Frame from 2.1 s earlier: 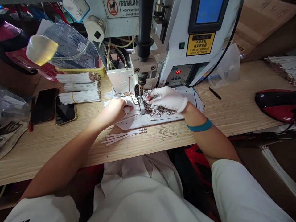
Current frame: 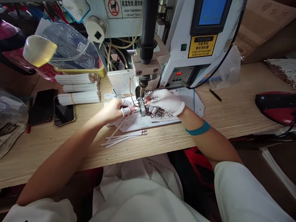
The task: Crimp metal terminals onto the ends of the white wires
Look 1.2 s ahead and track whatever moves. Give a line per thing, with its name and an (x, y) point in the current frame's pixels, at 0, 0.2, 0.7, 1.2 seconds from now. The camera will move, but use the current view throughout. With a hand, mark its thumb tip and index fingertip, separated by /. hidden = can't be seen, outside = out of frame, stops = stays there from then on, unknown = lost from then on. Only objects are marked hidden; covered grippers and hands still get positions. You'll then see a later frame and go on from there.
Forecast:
left hand: (136, 110)/(130, 115) (137, 109)/(132, 113) (139, 110)/(135, 112) (138, 109)/(135, 111)

